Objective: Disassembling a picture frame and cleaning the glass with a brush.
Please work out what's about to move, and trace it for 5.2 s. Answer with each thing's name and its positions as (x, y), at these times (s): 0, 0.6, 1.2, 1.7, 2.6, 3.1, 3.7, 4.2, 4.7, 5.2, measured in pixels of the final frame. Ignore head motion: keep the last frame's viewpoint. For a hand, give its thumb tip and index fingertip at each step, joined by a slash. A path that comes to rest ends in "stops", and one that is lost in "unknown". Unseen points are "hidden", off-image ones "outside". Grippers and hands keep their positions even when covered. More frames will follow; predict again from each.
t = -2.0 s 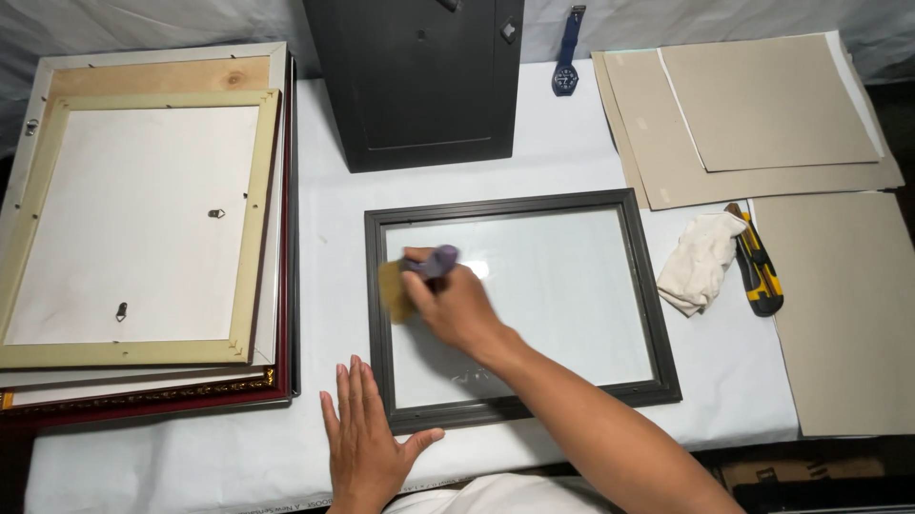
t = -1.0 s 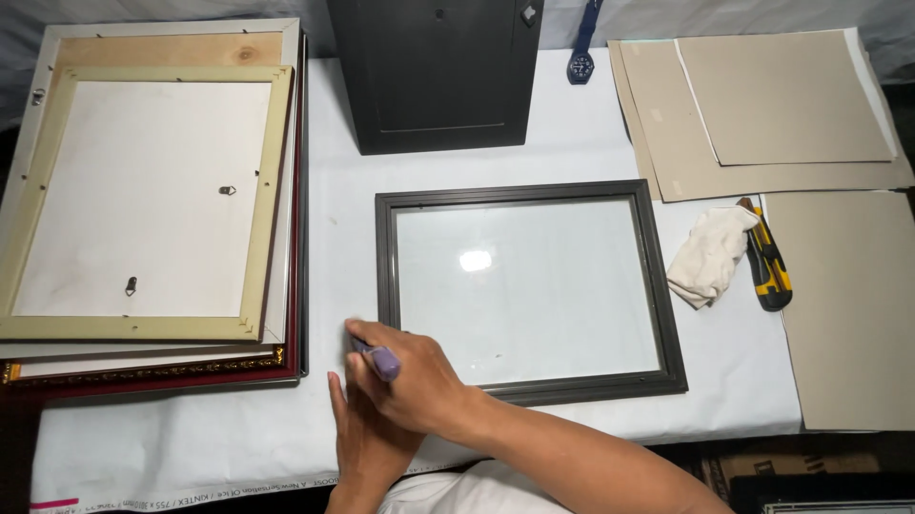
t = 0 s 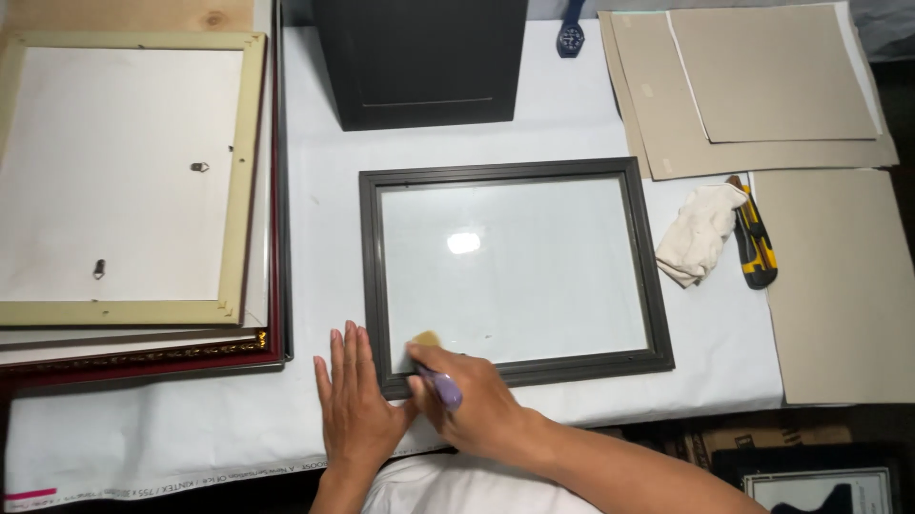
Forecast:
purple-handled paintbrush: (435, 373) (397, 277) (408, 230) (635, 194) (693, 354) (439, 206) (560, 340) (679, 324) (567, 319) (527, 272)
left hand: (418, 389)/(358, 332) (439, 400)/(354, 333) (438, 399)/(353, 334) (436, 403)/(355, 336) (439, 403)/(357, 336) stops
right hand: (423, 375)/(416, 344) (382, 302)/(382, 276) (410, 241)/(387, 209) (625, 208)/(617, 183) (689, 360)/(677, 336) (423, 213)/(419, 175) (550, 351)/(538, 314) (680, 334)/(673, 304) (576, 323)/(577, 289) (518, 279)/(510, 250)

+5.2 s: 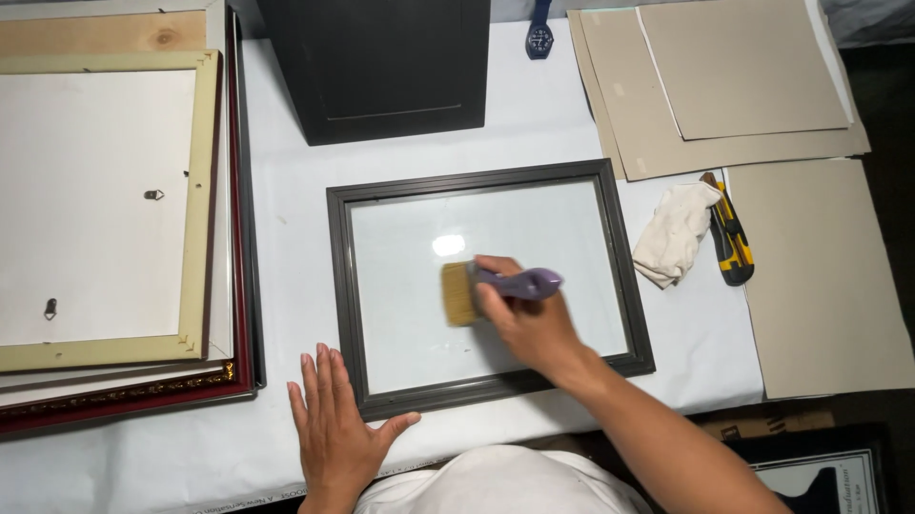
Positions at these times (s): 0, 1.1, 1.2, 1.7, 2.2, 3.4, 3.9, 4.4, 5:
purple-handled paintbrush: (495, 286) (437, 267) (379, 265) (595, 232) (540, 243) (663, 209) (710, 382) (638, 129) (336, 165)
left hand: (419, 422)/(332, 357) (419, 421)/(330, 355) (418, 419)/(329, 354) (415, 420)/(329, 356) (420, 419)/(331, 355) (414, 417)/(329, 355) (415, 416)/(328, 353) (419, 420)/(331, 357) (392, 424)/(313, 364)
right hand: (485, 293)/(478, 263) (416, 271)/(416, 234) (367, 271)/(363, 237) (589, 233)/(580, 211) (533, 239)/(540, 215) (652, 214)/(644, 195) (691, 375)/(673, 351) (613, 118)/(631, 145) (313, 153)/(328, 175)

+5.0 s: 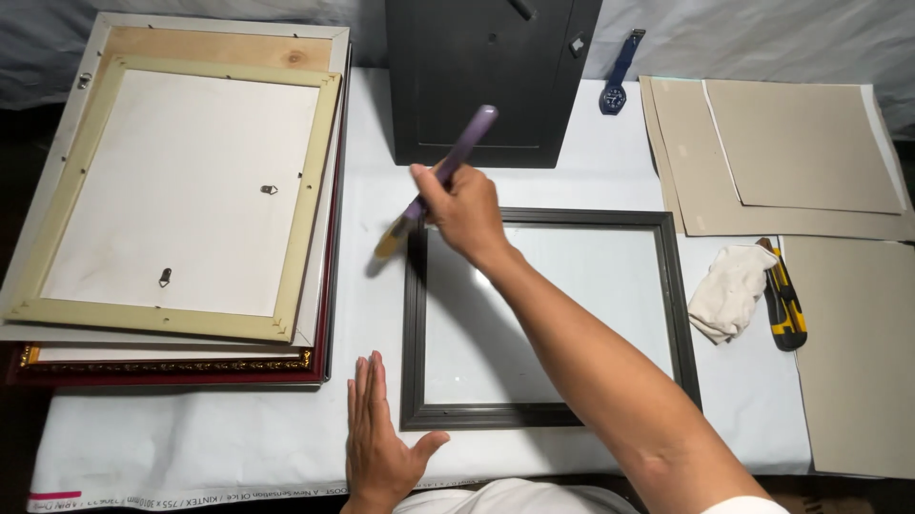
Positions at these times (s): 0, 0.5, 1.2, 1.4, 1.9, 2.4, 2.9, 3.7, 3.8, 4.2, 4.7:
purple-handled paintbrush: (435, 183) (454, 395) (737, 399) (518, 379) (702, 346) (428, 325) (613, 276) (746, 223) (714, 231) (670, 421) (639, 349)
left hand: (446, 435)/(378, 365) (377, 425)/(367, 368) (421, 407)/(403, 366) (435, 416)/(397, 365) (457, 434)/(401, 363) stops
right hand: (418, 170)/(424, 191) (435, 403)/(437, 396) (705, 389)/(707, 375) (521, 393)/(518, 361) (690, 341)/(682, 324) (428, 333)/(422, 316) (612, 285)/(609, 272) (723, 220)/(721, 209) (695, 232)/(690, 215) (663, 422)/(637, 400) (633, 361)/(614, 347)

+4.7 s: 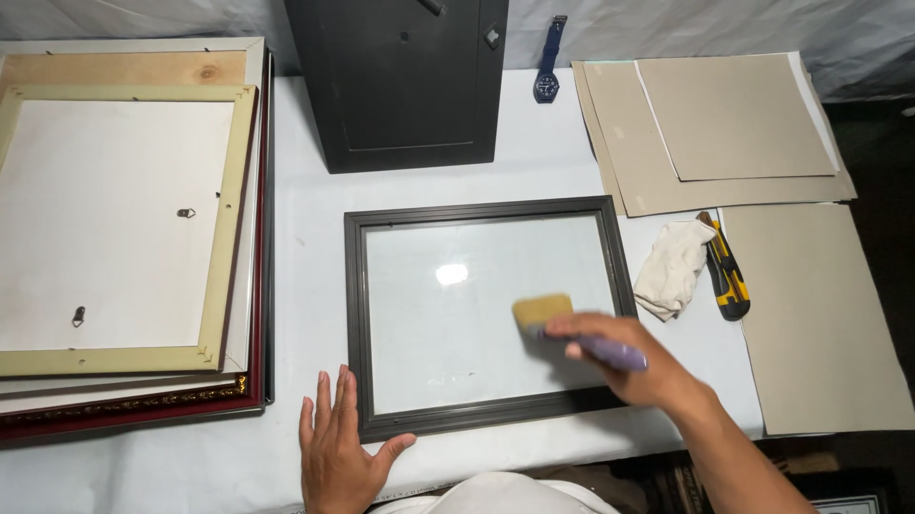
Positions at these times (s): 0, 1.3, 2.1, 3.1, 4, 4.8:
purple-handled paintbrush: (573, 334) (470, 377) (413, 436) (461, 264) (404, 324) (415, 372)
left hand: (415, 438)/(347, 378) (413, 436)/(345, 376) (383, 436)/(336, 375) (413, 433)/(338, 372) stops
right hand: (567, 347)/(550, 335) (460, 388)/(447, 377) (408, 439)/(393, 429) (449, 265)/(440, 245) (402, 327)/(391, 304) (414, 378)/(403, 356)

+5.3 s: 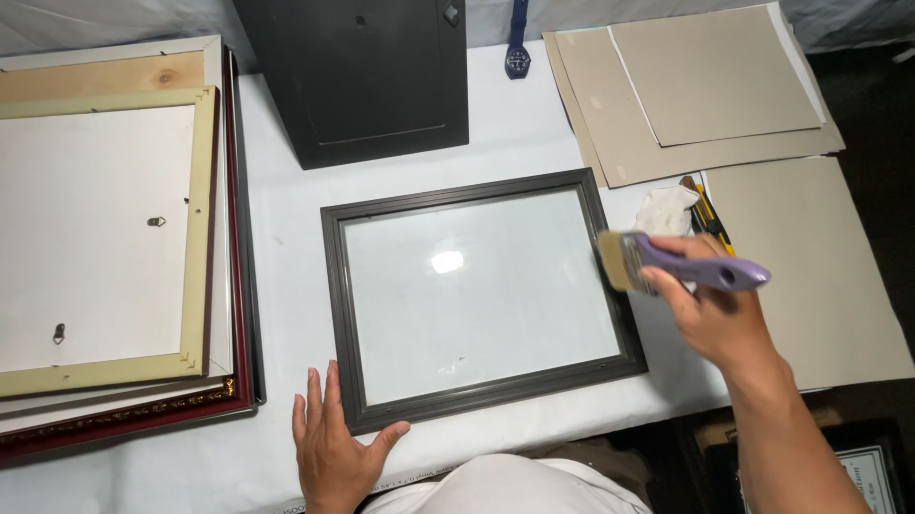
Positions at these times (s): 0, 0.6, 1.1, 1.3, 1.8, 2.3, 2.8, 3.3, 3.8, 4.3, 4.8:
purple-handled paintbrush: (669, 266) (627, 351) (530, 204) (554, 328) (485, 203) (497, 328) (468, 403) (383, 298) (340, 213) (403, 355) (413, 215)
right hand: (649, 270)/(651, 245) (624, 367)/(605, 351) (527, 220)/(521, 208) (553, 342)/(539, 331) (477, 225)/(469, 206) (491, 338)/(475, 329) (466, 424)/(448, 409) (393, 318)/(362, 305) (337, 236)/(320, 221) (400, 341)/(392, 348) (413, 208)/(407, 205)

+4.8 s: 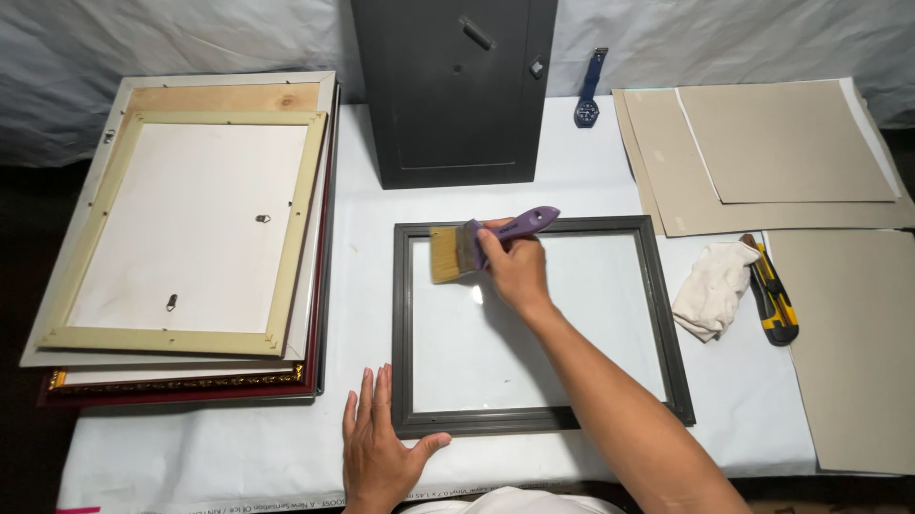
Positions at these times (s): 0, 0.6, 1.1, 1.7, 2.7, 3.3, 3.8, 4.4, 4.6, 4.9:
purple-handled paintbrush: (489, 240) (617, 276) (497, 288) (662, 318) (745, 352) (566, 386) (767, 356) (692, 312) (713, 394) (684, 338)
right hand: (490, 234)/(484, 230) (602, 274)/(597, 258) (496, 287)/(491, 278) (639, 315)/(646, 297) (726, 351)/(730, 335) (561, 390)/(551, 372) (751, 356)/(745, 331) (686, 327)/(677, 309) (707, 408)/(690, 389) (675, 347)/(668, 321)

